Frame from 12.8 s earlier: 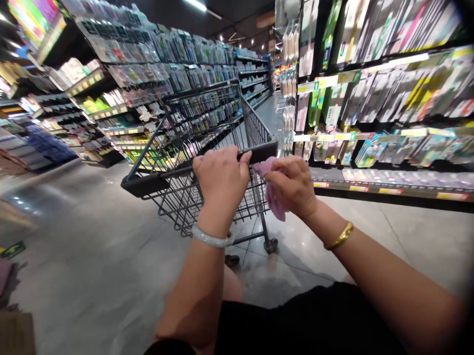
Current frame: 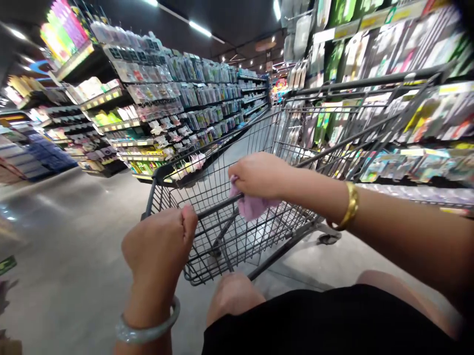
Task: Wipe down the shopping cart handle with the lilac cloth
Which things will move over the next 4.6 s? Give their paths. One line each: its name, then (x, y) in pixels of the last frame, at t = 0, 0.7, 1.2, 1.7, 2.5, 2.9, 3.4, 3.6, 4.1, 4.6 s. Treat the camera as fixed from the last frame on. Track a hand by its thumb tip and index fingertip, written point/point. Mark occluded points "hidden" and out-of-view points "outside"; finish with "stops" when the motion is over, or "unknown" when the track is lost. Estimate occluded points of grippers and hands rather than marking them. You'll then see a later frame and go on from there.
dark gray wire shopping cart: (270, 182) (270, 195) (273, 205) (306, 208) (378, 199) (416, 192) (461, 184) (464, 177) (426, 166) (414, 166)
lilac cloth: (253, 204) (243, 223) (233, 245) (244, 253) (305, 224) (320, 222) (438, 167) (399, 170) (374, 168) (411, 154)
left hand: (186, 208)/(177, 234) (166, 224)/(156, 250) (140, 244)/(135, 268) (145, 242)/(141, 269) (226, 196)/(222, 215) (261, 175)/(253, 191) (286, 167)/(276, 188) (332, 162)/(320, 177) (352, 163)/(330, 176) (341, 163)/(331, 168)
right hand: (239, 179)/(241, 185) (224, 194)/(223, 200) (215, 215)/(215, 220) (230, 217)/(228, 222) (289, 189)/(288, 191) (289, 178)/(286, 179) (432, 184)/(449, 160) (393, 187)/(406, 160) (371, 176)/(376, 166) (389, 171)/(401, 159)

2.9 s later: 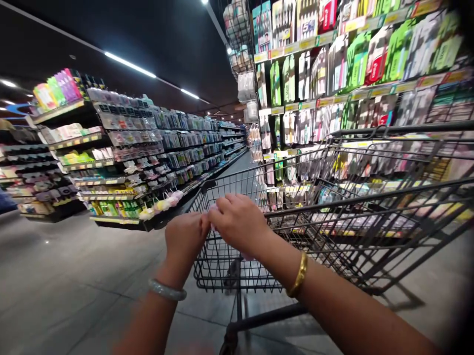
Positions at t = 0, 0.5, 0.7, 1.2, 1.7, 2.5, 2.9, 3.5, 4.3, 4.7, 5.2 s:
dark gray wire shopping cart: (315, 222) (330, 215) (326, 211) (311, 203) (305, 203) (302, 211) (295, 212) (291, 212) (287, 209) (286, 212) (291, 214)
lilac cloth: (243, 253) (295, 205) (283, 207) (282, 205) (297, 195) (286, 213) (272, 220) (255, 226) (250, 226) (249, 243) (251, 243)
left hand: (205, 214)/(201, 229) (223, 207)/(219, 225) (254, 202)/(251, 214) (269, 202)/(262, 212) (263, 202)/(262, 206) (272, 203)/(275, 201) (243, 211)/(248, 212) (232, 216)/(227, 208) (243, 197)/(240, 203) stops
right hand: (219, 216)/(220, 217) (297, 217)/(295, 201) (285, 220)/(281, 201) (284, 211)/(279, 204) (290, 207)/(291, 199) (282, 225)/(280, 221) (269, 231)/(268, 226) (254, 234)/(251, 230) (249, 234)/(244, 231) (247, 253)/(242, 251) (254, 252)/(249, 250)

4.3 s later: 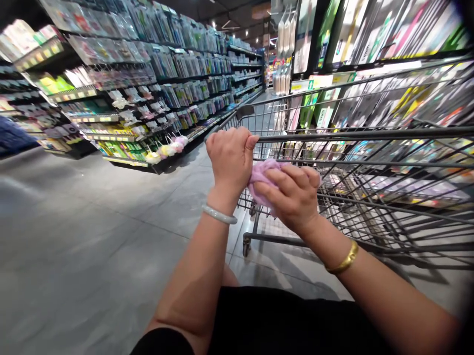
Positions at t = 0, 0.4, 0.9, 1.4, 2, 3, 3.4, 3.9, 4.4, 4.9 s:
dark gray wire shopping cart: (337, 163) (336, 167) (344, 171) (365, 173) (401, 170) (420, 165) (419, 162) (416, 161) (419, 160) (414, 163)
lilac cloth: (263, 183) (258, 202) (261, 203) (278, 203) (301, 198) (329, 188) (387, 175) (416, 171) (438, 170) (396, 186)
left hand: (258, 136)/(250, 147) (258, 137)/(250, 149) (256, 140)/(250, 150) (256, 139)/(253, 148) (314, 142)/(321, 129) (314, 139)/(309, 137) (313, 139)/(309, 138) (311, 139)/(308, 137) (312, 139)/(308, 137) (319, 135)/(322, 124)
right hand: (260, 193)/(254, 189) (253, 213)/(248, 211) (264, 214)/(257, 212) (281, 215)/(276, 212) (300, 211)/(297, 208) (325, 202)/(327, 196) (362, 193)/(375, 179) (379, 194)/(406, 171) (400, 187)/(434, 167) (382, 203)/(394, 189)

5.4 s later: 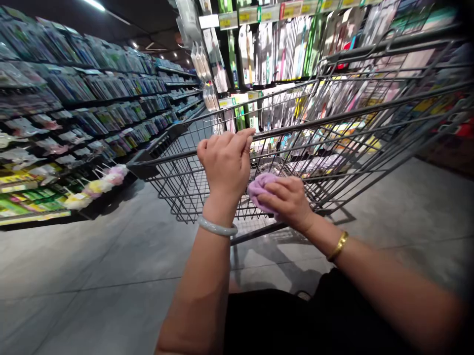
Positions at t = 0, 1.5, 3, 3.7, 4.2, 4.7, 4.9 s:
dark gray wire shopping cart: (280, 153) (293, 151) (269, 150) (261, 156) (261, 159) (270, 155) (269, 157)
lilac cloth: (261, 191) (280, 195) (289, 164) (366, 126) (378, 133) (370, 142) (347, 150)
left hand: (252, 138)/(257, 131) (268, 134)/(276, 127) (262, 143)/(266, 125) (256, 141)/(253, 146) (252, 142)/(252, 144) (267, 138)/(264, 136) (292, 145)/(293, 119)
right hand: (265, 200)/(261, 195) (286, 200)/(281, 196) (282, 180)/(280, 169) (338, 141)/(357, 117) (351, 146)/(365, 128) (342, 160)/(355, 148) (340, 157)/(350, 151)

